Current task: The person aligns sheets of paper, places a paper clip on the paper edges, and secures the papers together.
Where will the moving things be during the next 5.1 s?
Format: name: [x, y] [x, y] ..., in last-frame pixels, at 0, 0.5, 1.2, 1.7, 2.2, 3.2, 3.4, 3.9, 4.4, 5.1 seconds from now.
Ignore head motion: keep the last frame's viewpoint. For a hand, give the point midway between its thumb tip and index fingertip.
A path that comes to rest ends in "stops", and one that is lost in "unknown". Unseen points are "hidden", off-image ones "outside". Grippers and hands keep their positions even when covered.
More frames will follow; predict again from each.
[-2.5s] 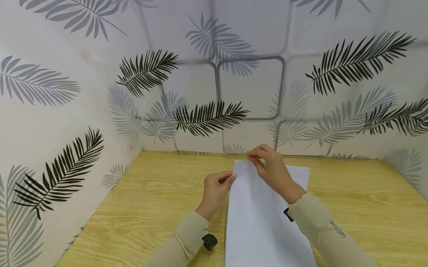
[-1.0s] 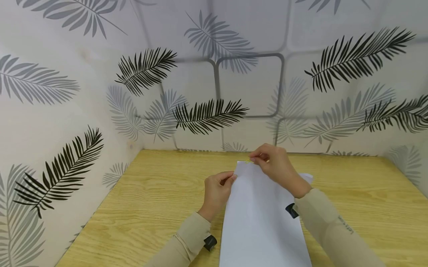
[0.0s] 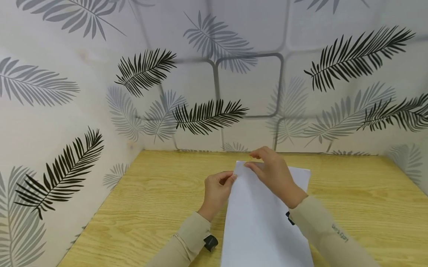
stack of white paper sheets: [267, 217] [268, 215] [269, 215] [270, 214] [269, 213] [263, 208] [262, 206] [261, 205] [262, 199] [261, 187]
small yellow paper clip: hidden hidden hidden hidden hidden [225, 157] [222, 156] [222, 155] [225, 148] [228, 137]
left hand: [237, 172] [238, 171] [238, 171] [238, 171] [236, 169] [224, 166] [222, 165] [222, 165] [224, 167] [227, 173]
right hand: [246, 159] [245, 160] [243, 162] [241, 162] [248, 158] [285, 191] [283, 200] [286, 198] [287, 193] [285, 182]

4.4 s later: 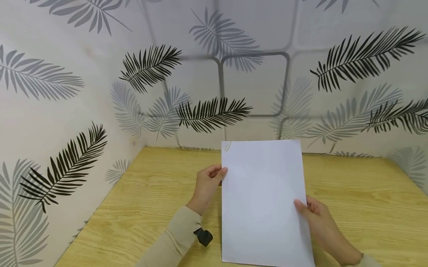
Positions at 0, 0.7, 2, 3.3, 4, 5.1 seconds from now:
stack of white paper sheets: [264, 199] [263, 187] [260, 192] [258, 199] [256, 199] [255, 192]
small yellow paper clip: [228, 146] [231, 136] [236, 144] [233, 158] [232, 161] [231, 157]
left hand: [227, 165] [229, 172] [230, 174] [225, 182] [229, 187] [231, 183]
right hand: [290, 193] [287, 182] [285, 190] [281, 187] [279, 191] [278, 186]

